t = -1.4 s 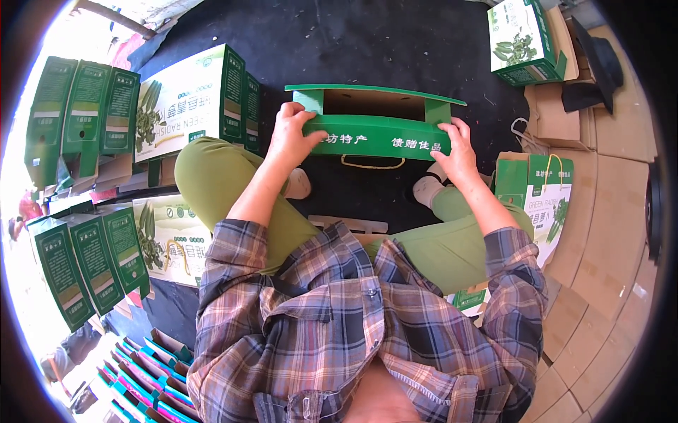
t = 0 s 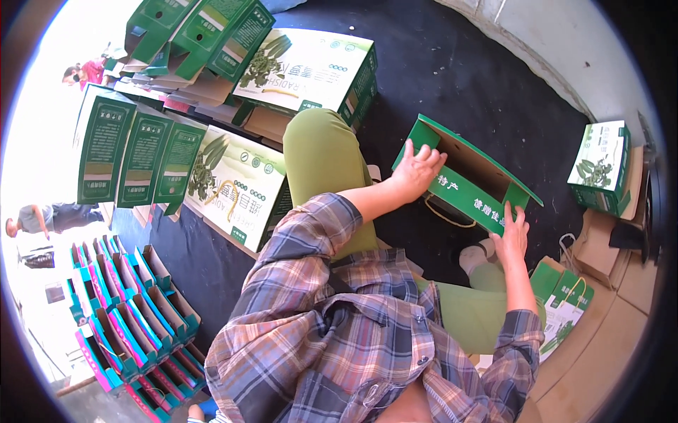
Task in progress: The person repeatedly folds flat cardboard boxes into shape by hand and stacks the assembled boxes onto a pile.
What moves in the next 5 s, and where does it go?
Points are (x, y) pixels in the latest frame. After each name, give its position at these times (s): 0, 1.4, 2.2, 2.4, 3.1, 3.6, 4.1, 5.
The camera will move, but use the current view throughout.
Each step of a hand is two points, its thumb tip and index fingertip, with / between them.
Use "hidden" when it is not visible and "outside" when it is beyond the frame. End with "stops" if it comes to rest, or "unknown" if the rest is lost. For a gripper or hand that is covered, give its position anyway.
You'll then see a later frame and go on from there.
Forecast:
green and white radish gift box: (464, 180) (341, 47) (223, 172) stops
green and white radish gift box: (559, 305) (559, 305) (559, 305) (559, 305) (559, 305) (559, 305) (543, 335) (603, 308)
left hand: (426, 176)/(445, 154) (254, 81)/(251, 60) (202, 216)/(212, 206) (199, 214)/(210, 208) (233, 158)/(226, 138) (416, 136)/(429, 124) (406, 145)/(417, 134) (417, 153)/(428, 142)
right hand: (496, 239)/(510, 203) (545, 205)/(551, 187) (528, 208)/(533, 190) (524, 208)/(531, 189) (562, 284)/(569, 279) (493, 312)/(489, 305) (498, 327)/(494, 319) (573, 327)/(577, 322)

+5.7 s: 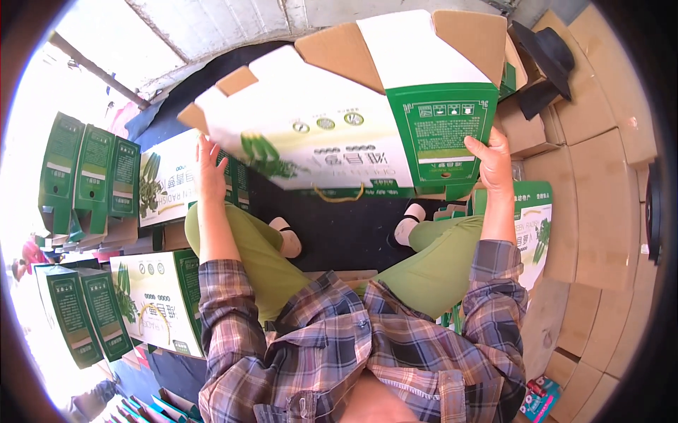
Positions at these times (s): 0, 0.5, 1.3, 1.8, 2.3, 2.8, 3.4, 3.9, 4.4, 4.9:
green and white radish gift box: (350, 116) (344, 144) (346, 158) (334, 155) (339, 155) (340, 158) (329, 163) stops
left hand: (201, 138)/(204, 137) (230, 147)/(235, 138) (275, 172)/(277, 161) (238, 153)/(241, 149) (229, 158)/(220, 123) (287, 164)/(277, 141) (299, 190)/(287, 154) (293, 191)/(278, 155) (303, 182)/(301, 155) (315, 192)/(308, 170)
right hand: (466, 138)/(463, 121) (455, 127)/(456, 118) (416, 136)/(454, 113) (435, 153)/(436, 114) (429, 157)/(426, 147) (432, 164)/(429, 153) (409, 171)/(401, 149) (412, 163)/(403, 146) (399, 185)/(390, 149) (401, 189)/(391, 164)

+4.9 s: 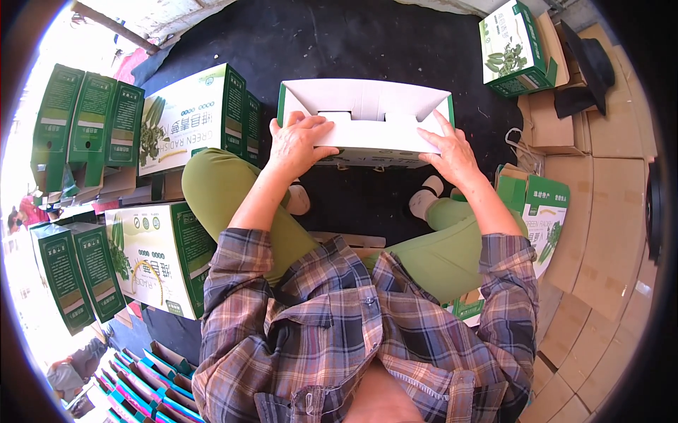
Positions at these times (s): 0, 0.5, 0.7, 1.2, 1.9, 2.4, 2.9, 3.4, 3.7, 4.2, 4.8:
green and white radish gift box: (366, 125) (364, 138) (367, 157) (377, 113) (369, 134) (371, 136) (373, 136) (371, 136) (372, 135) (372, 134) (368, 121)
left hand: (334, 149)/(329, 124) (283, 108)/(265, 95) (272, 103)/(286, 116) (280, 118)/(278, 107) (290, 127)/(291, 123) (309, 139)/(303, 121) (310, 135)/(309, 114) (319, 162)/(325, 127) (320, 159)/(327, 127) (322, 160)/(330, 122) (336, 155)/(337, 117)
right hand: (426, 160)/(420, 132) (459, 119)/(457, 118) (452, 127)/(438, 147) (477, 113)/(457, 124) (444, 157)/(441, 151) (445, 143)/(440, 135) (435, 158)/(441, 134) (426, 175)/(422, 137) (428, 173)/(423, 139) (425, 175)/(420, 138) (443, 154)/(446, 120)

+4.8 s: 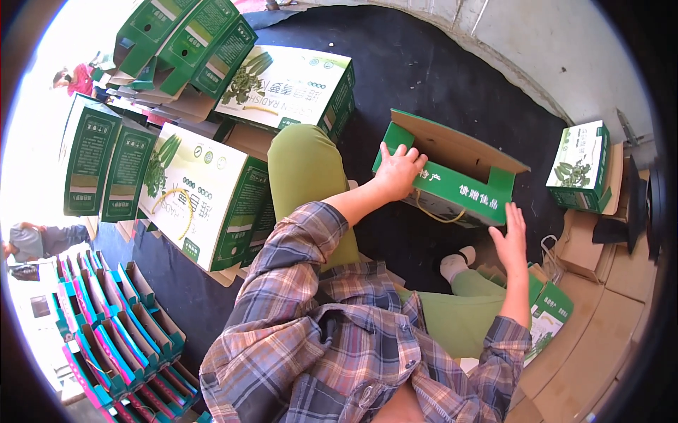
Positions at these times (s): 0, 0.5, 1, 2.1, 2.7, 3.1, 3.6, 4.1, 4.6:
green and white radish gift box: (448, 174) (432, 63) (274, 50) (273, 63) stops
green and white radish gift box: (546, 317) (546, 317) (546, 317) (546, 317) (546, 317) (546, 317) (535, 343) (542, 348) (576, 342)
left hand: (408, 189)/(425, 158) (411, 105)/(399, 97) (273, 69)/(280, 78) (308, 72)/(300, 51) (399, 159)/(408, 142) (399, 160)/(408, 143) (399, 162)/(409, 145) (396, 165)/(407, 147) (402, 164)/(412, 146)
right hand: (494, 231)/(510, 204) (533, 246)/(541, 227) (527, 247)/(533, 231) (550, 261)/(555, 253) (478, 323)/(475, 316) (477, 328)/(473, 318) (476, 329)/(473, 323) (493, 357)/(492, 348) (539, 358)/(538, 351)

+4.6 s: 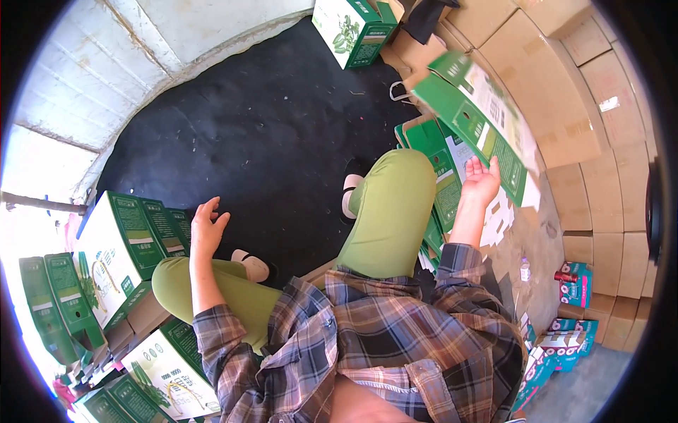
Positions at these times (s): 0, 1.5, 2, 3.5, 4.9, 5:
green and white radish gift box: (482, 125) (243, 182) (244, 181) (247, 184) (237, 191) (239, 190)
left hand: (226, 216)/(217, 197) (190, 212)/(186, 206) (210, 221)/(203, 214) (199, 198)/(176, 178) (229, 229)/(203, 204) (228, 218)/(205, 199)
right hand: (495, 158)/(489, 155) (336, 109)/(340, 96) (310, 121)/(341, 75) (343, 143)/(327, 105) (317, 154)/(303, 135) (317, 149)/(304, 132)

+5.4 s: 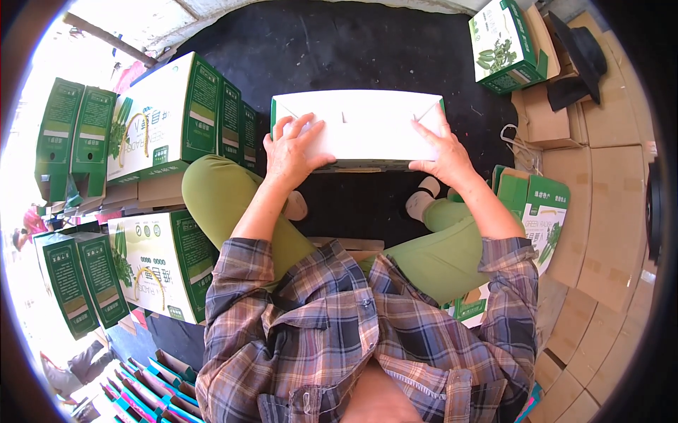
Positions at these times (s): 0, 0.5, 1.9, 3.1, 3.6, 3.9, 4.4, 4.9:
left hand: (323, 152)/(320, 123) (330, 165)/(324, 135) (271, 119)/(283, 121) (308, 136)/(296, 117) (327, 152)/(322, 126) (325, 161)/(328, 126) (334, 150)/(343, 125) (343, 164)/(349, 132)
right hand: (415, 163)/(412, 123) (419, 168)/(412, 138) (463, 118)/(451, 123) (436, 133)/(432, 132) (425, 174)/(421, 134) (427, 170)/(421, 133) (428, 167)/(421, 130) (435, 166)/(429, 132)

